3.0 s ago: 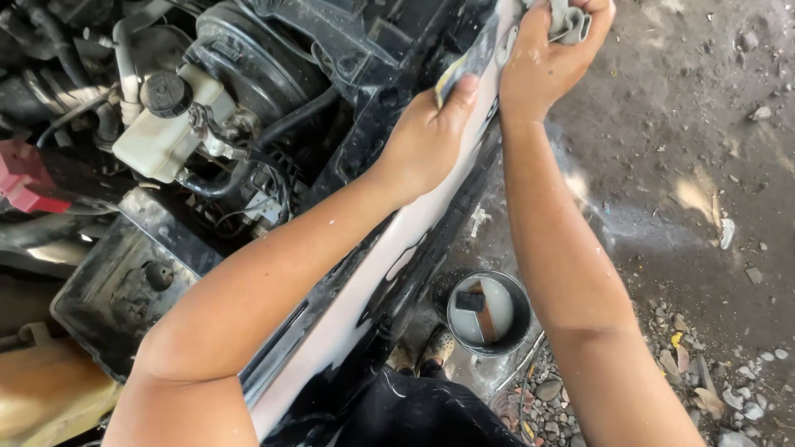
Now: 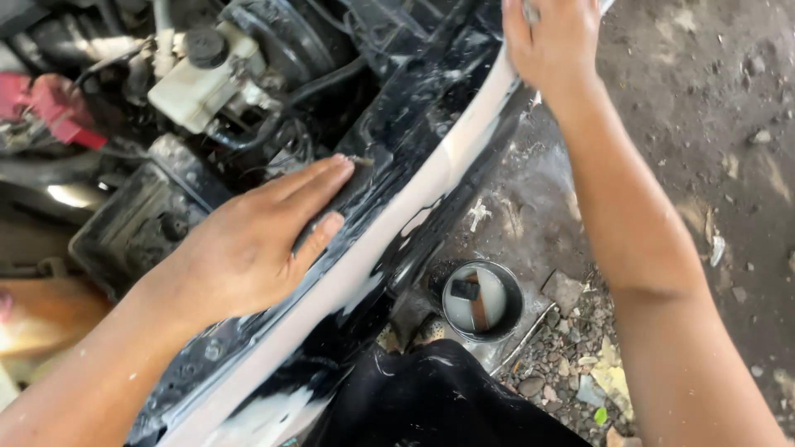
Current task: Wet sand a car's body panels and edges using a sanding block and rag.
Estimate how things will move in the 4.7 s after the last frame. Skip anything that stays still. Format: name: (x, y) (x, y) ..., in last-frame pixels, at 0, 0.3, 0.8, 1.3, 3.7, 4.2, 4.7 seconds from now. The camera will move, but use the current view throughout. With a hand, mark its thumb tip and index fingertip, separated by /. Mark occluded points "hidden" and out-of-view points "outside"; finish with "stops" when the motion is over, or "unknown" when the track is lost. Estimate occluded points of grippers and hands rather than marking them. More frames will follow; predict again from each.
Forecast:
sanding block with dark sandpaper: (344, 190) (290, 237) (231, 183) (341, 249) (550, 186) (531, 190) (505, 207)
off-white rag: hidden (425, 157) (239, 256) (279, 218) hidden (233, 325) (333, 162)
left hand: (338, 222)/(342, 165) (271, 272)/(275, 225) (183, 160)/(226, 153) (310, 282)/(296, 255) unknown

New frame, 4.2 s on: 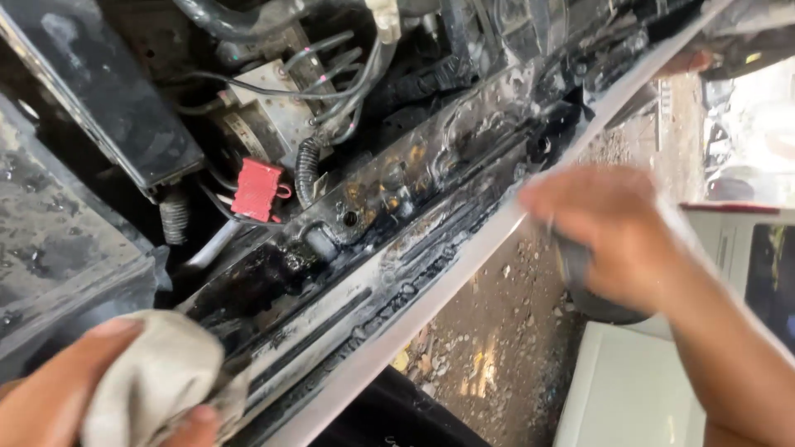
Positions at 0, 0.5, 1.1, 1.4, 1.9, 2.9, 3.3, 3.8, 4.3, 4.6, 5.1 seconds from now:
sanding block with dark sandpaper: (570, 257) (554, 267) (572, 233) (564, 234) (537, 246) (512, 335) (570, 236) (570, 236) (480, 384) (471, 398) (513, 274)
off-white rag: (155, 376) (491, 145) (475, 126) (474, 130) (474, 132) (484, 138) (479, 143) (487, 139) (481, 132) (469, 129) (468, 119)
left hand: outside/(237, 397) (450, 216)/(445, 194) (427, 239)/(435, 180) (425, 211)/(433, 186) (429, 209)/(437, 188) (434, 219)/(441, 190) (427, 221)/(433, 193) (431, 220)/(436, 193) (436, 205)/(442, 180) (437, 196)/(444, 175) (429, 188)/(444, 164)
right hand: (566, 228)/(536, 187) (540, 240)/(518, 201) (593, 245)/(517, 222) (561, 255)/(503, 218) (529, 268)/(485, 242) (538, 268)/(485, 251) (581, 226)/(536, 216) (589, 229)/(538, 199) (516, 285)/(445, 285) (498, 289)/(431, 296) (511, 300)/(450, 251)

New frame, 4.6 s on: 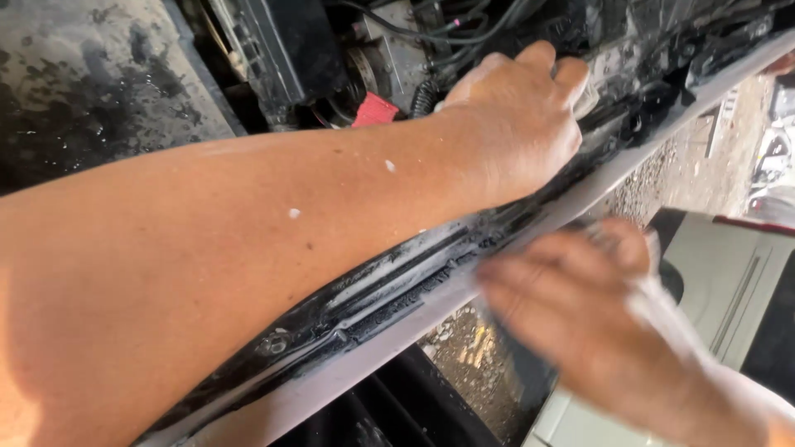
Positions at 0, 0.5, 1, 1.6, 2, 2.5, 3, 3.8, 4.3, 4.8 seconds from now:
sanding block with dark sandpaper: (524, 360) (589, 249) (568, 286) (582, 265) (572, 273) (593, 252) (523, 343) (469, 403) (574, 271) (469, 399)
off-white rag: (583, 101) (583, 90) hidden hidden hidden (544, 117) (538, 113) hidden hidden hidden
left hand: (523, 167)/(531, 149) (516, 159)/(532, 140) (513, 162)/(533, 133) (467, 208)/(489, 175) (478, 200)/(498, 175) (479, 201)/(500, 172) (475, 194)/(499, 162) (501, 174)/(511, 152) (501, 175)/(506, 156) (503, 171)/(517, 146)
right hand: (564, 266)/(501, 260) (577, 278)/(533, 218) (566, 259)/(528, 213) (578, 236)/(539, 219) (582, 261)/(532, 231) (591, 266)/(548, 233) (560, 298)/(496, 256) (494, 320)/(453, 286) (547, 278)/(499, 255) (483, 321)/(444, 311)

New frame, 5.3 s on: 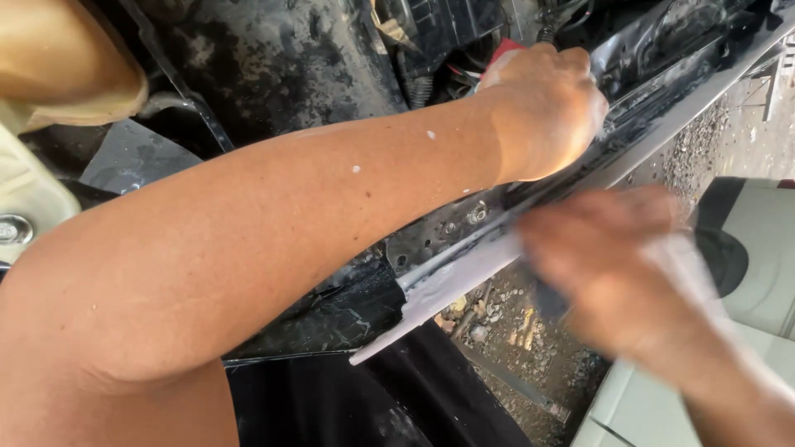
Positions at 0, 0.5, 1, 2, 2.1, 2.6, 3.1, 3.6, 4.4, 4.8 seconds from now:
sanding block with dark sandpaper: (547, 296) (540, 289) (453, 374) (590, 251) (543, 309) (633, 197) (550, 320) (641, 191) outside outside
off-white rag: hidden hidden hidden hidden (578, 96) (572, 96) (569, 103) (575, 96) (588, 183) (583, 179)
left hand: (556, 139)/(560, 123) (553, 140)/(566, 119) (543, 136)/(559, 116) (548, 149)/(547, 138) (540, 154)/(542, 141) (536, 162)/(530, 147) (520, 167)/(528, 153) (523, 171)/(528, 152) (561, 235)/(552, 222) (717, 119)/(709, 120)
right hand: (526, 278)/(488, 247) (534, 277)/(484, 258) (504, 301)/(443, 284) (589, 242)/(554, 210) (574, 247)/(534, 222) (621, 218)/(584, 197) (570, 248)/(533, 226) (639, 212)/(594, 180) outside outside

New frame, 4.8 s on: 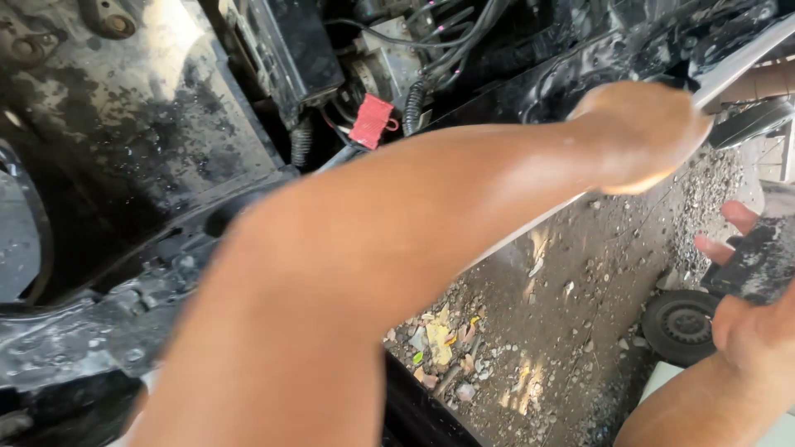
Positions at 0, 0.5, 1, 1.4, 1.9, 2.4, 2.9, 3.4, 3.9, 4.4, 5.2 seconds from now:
sanding block with dark sandpaper: (760, 258) (771, 203) (584, 197) (699, 97) (738, 187) (676, 170) (582, 277) (666, 191) (608, 236) (635, 215) (620, 216)
off-white rag: (459, 238) (440, 235) (419, 231) (530, 109) (405, 167) (387, 187) (398, 199) (413, 198) (406, 193) (397, 204) (406, 192)
left hand: (650, 151)/(644, 151) (497, 295)/(485, 262) (510, 219)/(490, 198) (591, 128)/(567, 117) (418, 260)/(394, 227) (373, 296)/(357, 247) (378, 314)/(363, 269) (388, 307)/(369, 264) (382, 299)/(370, 262) (374, 298)/(365, 257) (353, 276)/(363, 256)
right hand: outside/(781, 213) (784, 217)/(793, 172) (584, 192)/(664, 150) outside/(692, 94) (724, 179)/(698, 142) (632, 188)/(609, 166) (617, 219)/(578, 211) (643, 202)/(609, 186) (623, 257)/(596, 198) (683, 191)/(631, 166) (637, 206)/(600, 185)

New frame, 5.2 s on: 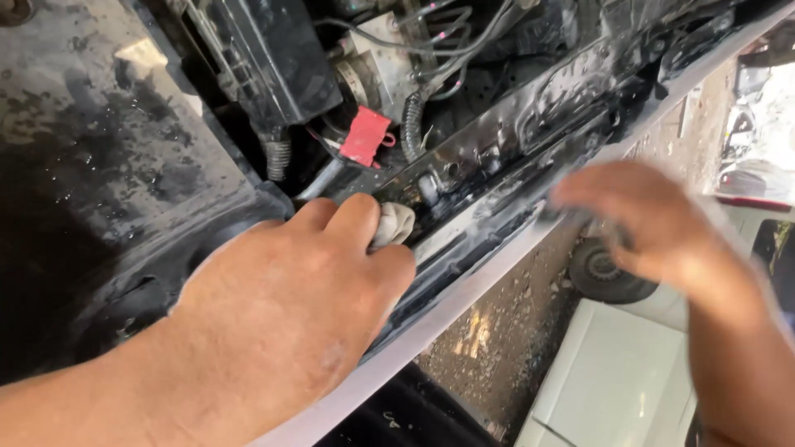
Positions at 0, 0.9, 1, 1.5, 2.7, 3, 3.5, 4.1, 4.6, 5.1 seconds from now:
sanding block with dark sandpaper: (584, 221) (530, 246) (576, 182) (519, 273) (496, 275) (485, 290) (450, 330) outside (442, 365) outside
off-white rag: (393, 225) (376, 215) (377, 208) (380, 210) (395, 185) (393, 179) (398, 172) (413, 190) (422, 193) (422, 193)
left hand: (350, 314)/(357, 292) (350, 289)/(371, 260) (353, 287)/(370, 260) (362, 284)/(375, 257) (370, 260)/(403, 227) (380, 253)/(400, 219) (390, 250)/(410, 210) (415, 251)/(419, 210) (422, 256)/(421, 213) (420, 249)/(422, 213)
right hand: (598, 210)/(566, 194) (532, 254)/(501, 218) (555, 208)/(524, 184) (531, 232)/(501, 222) (495, 281)/(457, 263) (464, 298)/(444, 267) (484, 305)/(431, 282) (376, 412)/(343, 402) (446, 375)/(399, 348) (347, 446)/(300, 433)

